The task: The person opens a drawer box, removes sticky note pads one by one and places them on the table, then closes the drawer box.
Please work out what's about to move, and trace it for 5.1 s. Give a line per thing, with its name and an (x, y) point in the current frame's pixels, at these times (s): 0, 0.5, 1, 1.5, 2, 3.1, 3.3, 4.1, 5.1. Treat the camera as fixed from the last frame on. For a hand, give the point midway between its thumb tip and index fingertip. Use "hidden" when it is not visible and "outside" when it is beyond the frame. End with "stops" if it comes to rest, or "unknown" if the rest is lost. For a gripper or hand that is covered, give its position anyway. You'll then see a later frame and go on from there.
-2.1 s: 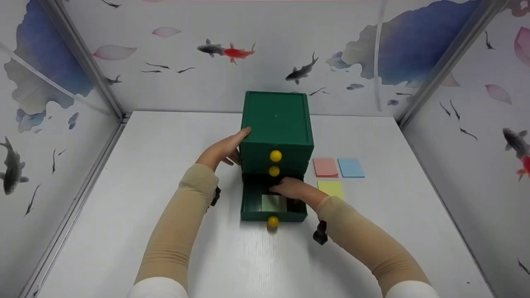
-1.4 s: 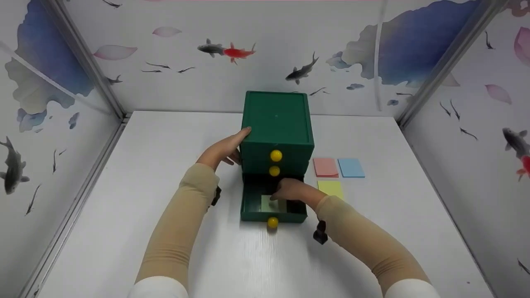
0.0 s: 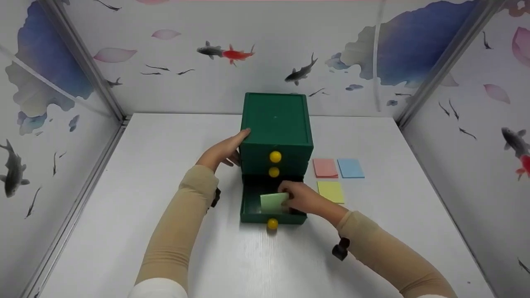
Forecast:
green sticky note pad: (274, 202) (295, 197) (322, 194) (348, 192) (359, 191) stops
right hand: (284, 200) (303, 193) (330, 186) (355, 187) (367, 187) (365, 186) (365, 186) (366, 187) (349, 192)

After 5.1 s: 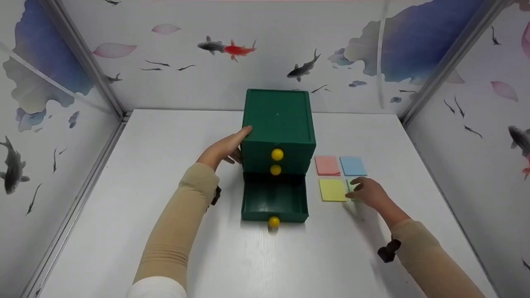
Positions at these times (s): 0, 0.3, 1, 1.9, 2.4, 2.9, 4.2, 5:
green drawer with yellow knob: (275, 202) (275, 202) (275, 202) (274, 201) (274, 199) (274, 195) (274, 183) (274, 178)
right hand: (351, 190) (336, 198) (310, 215) (305, 213) (305, 210) (305, 204) (303, 192) (302, 184)

